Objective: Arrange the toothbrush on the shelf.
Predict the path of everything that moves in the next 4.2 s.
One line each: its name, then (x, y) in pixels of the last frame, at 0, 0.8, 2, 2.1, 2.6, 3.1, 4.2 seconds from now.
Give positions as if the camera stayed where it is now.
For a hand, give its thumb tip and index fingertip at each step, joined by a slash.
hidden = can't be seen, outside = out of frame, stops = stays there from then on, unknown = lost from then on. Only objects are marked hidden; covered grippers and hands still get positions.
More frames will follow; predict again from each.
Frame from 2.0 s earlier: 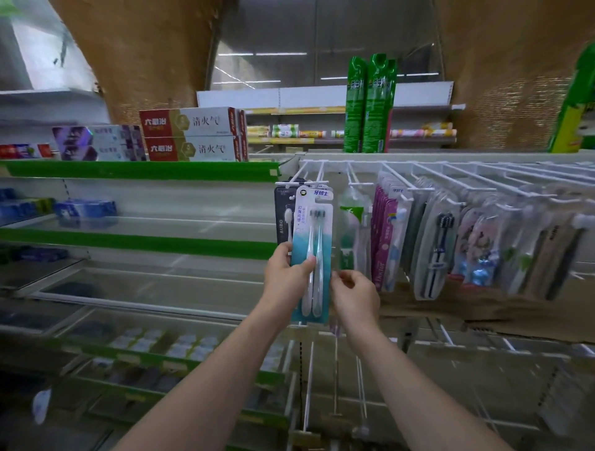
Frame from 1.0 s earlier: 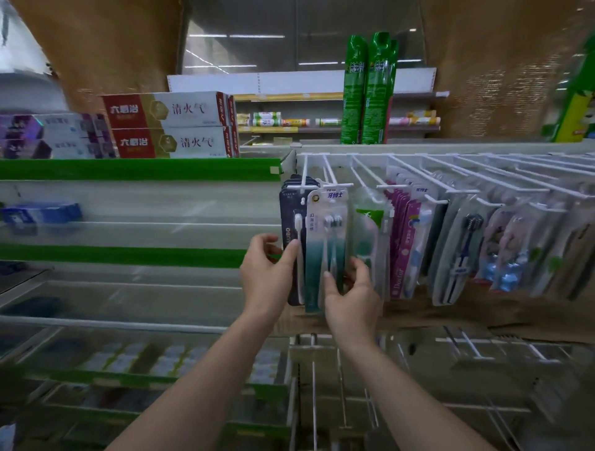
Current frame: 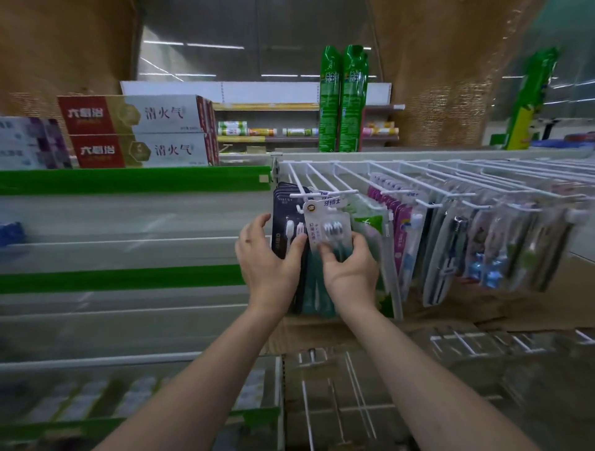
bunch of dark navy toothbrush packs: (289, 246) (291, 246) (290, 242) (291, 242) (291, 242) (290, 237) (289, 225)
left hand: (300, 233)/(270, 217) (304, 224)/(305, 226) (289, 203)/(282, 197) (288, 202)/(282, 196) (290, 196)/(281, 198) (298, 227)/(270, 197) (307, 234)/(303, 206)

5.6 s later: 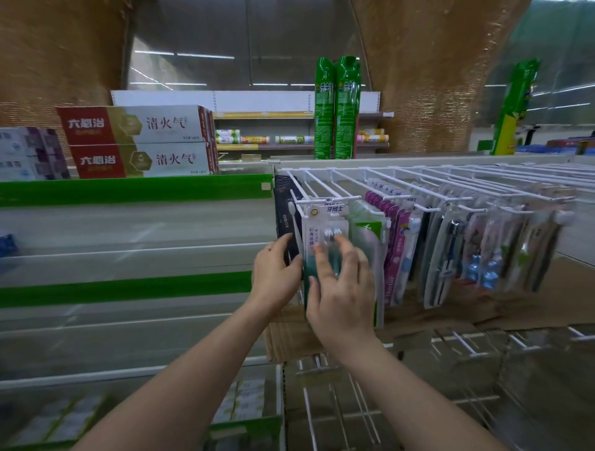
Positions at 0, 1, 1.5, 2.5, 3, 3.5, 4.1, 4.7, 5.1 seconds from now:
teal and white toothbrush twin pack: (326, 261) (320, 245) (316, 238) (318, 235) (311, 234) (318, 235) (316, 233) stops
bunch of dark navy toothbrush packs: (288, 234) (287, 227) (284, 222) (287, 220) stops
left hand: (300, 251)/(291, 231) (287, 240)/(284, 221) (289, 230)/(293, 204) (293, 211)/(297, 209) (291, 207)/(296, 195) (292, 212)/(295, 196) (289, 208)/(295, 198) (300, 196)/(303, 201) (290, 202)/(294, 191)
right hand: (319, 276)/(327, 242) (304, 259)/(312, 223) (303, 239)/(309, 216) (300, 217)/(336, 199) (295, 216)/(321, 198) (302, 219)/(321, 203) (309, 213)/(322, 201) (304, 212)/(336, 195) (306, 212)/(336, 191)

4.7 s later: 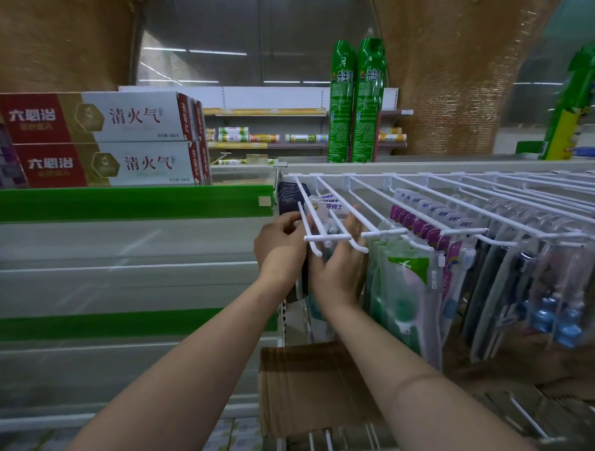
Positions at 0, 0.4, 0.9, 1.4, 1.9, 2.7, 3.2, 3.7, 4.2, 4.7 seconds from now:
teal and white toothbrush twin pack: (333, 259) (328, 255) (322, 255) (323, 261) (330, 263) (326, 268) (325, 259) (322, 257) (325, 268) (329, 274)
left hand: (309, 211)/(313, 217) (297, 218)/(302, 203) (301, 217)/(302, 207) (308, 225)/(307, 218) (308, 233)/(313, 234) (297, 254)/(287, 243) (311, 239)/(303, 228) (275, 236)/(283, 229) (279, 247)/(285, 238) (298, 255)/(307, 249)
right hand: (315, 233)/(356, 210) (317, 230)/(356, 204) (304, 225)/(355, 203) (310, 231)/(345, 215) (308, 245)/(335, 220) (298, 272)/(355, 244) (293, 250)/(356, 224) (280, 245)/(339, 228) (287, 256)/(344, 237) (302, 277)/(343, 257)

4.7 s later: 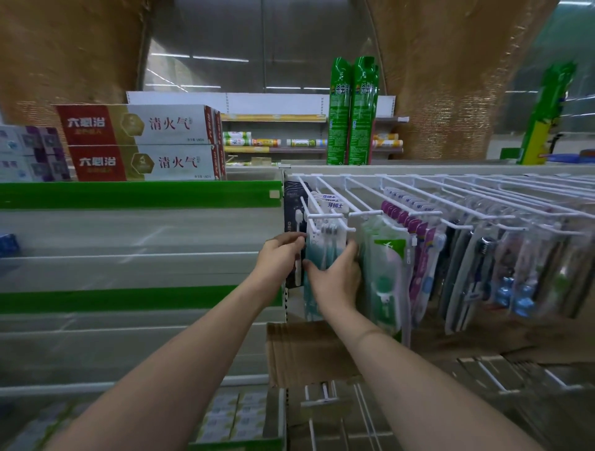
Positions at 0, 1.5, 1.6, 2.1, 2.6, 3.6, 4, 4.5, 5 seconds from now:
teal and white toothbrush twin pack: (326, 258) (332, 266) (332, 267) (334, 274) (334, 286) (372, 342) (464, 380) outside outside
teal and white toothbrush twin pack: hidden hidden hidden (312, 266) (304, 283) (323, 334) (406, 372) (538, 361) outside
left hand: (301, 241)/(308, 237) (315, 249)/(323, 245) (317, 254)/(328, 246) (314, 260)/(327, 245) (311, 261)/(323, 252) (333, 303)/(341, 291) (405, 335)/(415, 330) (522, 321)/(526, 326) outside
right hand: (304, 259)/(339, 244) (324, 265)/(336, 258) (324, 265)/(336, 257) (322, 270)/(337, 263) (320, 279)/(337, 277) (352, 334)/(373, 328) (439, 377)/(457, 363) outside outside

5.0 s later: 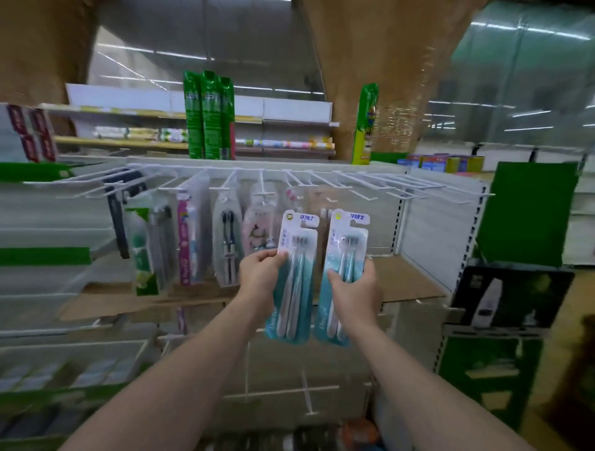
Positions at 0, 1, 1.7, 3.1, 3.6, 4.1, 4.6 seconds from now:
teal and white toothbrush twin pack: (343, 276) (367, 243) (371, 235) (366, 235) (361, 235) (356, 236) (351, 236)
teal and white toothbrush twin pack: (295, 277) (332, 271) (350, 268) (348, 261) (366, 245) (364, 238) (366, 239)
left hand: (287, 253)/(290, 256) (325, 249)/(325, 251) (342, 248)/(343, 248) (345, 249)/(339, 238) (365, 230)/(358, 219) (359, 228)/(351, 230) (338, 241)/(336, 236)
right hand: (331, 271)/(344, 266) (359, 234)/(370, 237) (360, 250)/(362, 253) (377, 228)/(377, 234) (396, 235)/(396, 240) (385, 236)/(387, 241) (357, 251)/(363, 226)

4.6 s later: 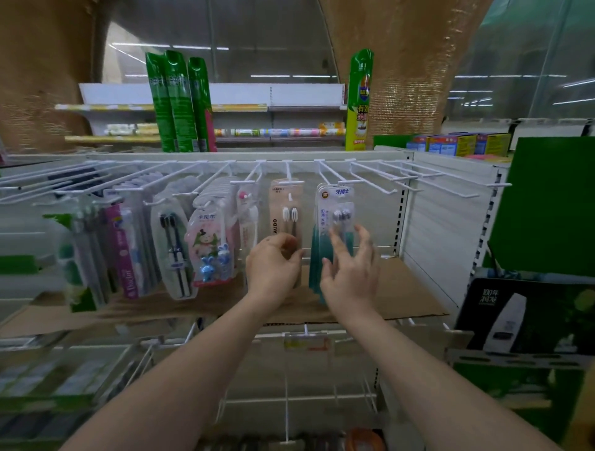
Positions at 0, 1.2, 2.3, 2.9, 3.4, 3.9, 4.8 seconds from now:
teal and white toothbrush twin pack: (337, 245) (325, 212) stops
bunch of beige toothbrush packs: (286, 231) (288, 217) (284, 216) (277, 222) (280, 219) (284, 212) (285, 201)
clear pack with white and green toothbrush: (248, 232) (248, 232) (248, 232) (244, 234) (247, 227) (251, 223) (261, 207)
left hand: (301, 248)/(299, 242) (300, 237)/(298, 227) (300, 249)/(301, 239) (259, 260)/(259, 247) (252, 250)/(252, 231) (270, 239)/(261, 207) (278, 209)/(269, 189)
right hand: (326, 260)/(334, 229) (311, 228)/(317, 201) (318, 211)/(320, 210) (284, 243)/(292, 225) (276, 236)/(280, 199) (278, 223)/(283, 193) (276, 199)/(281, 182)

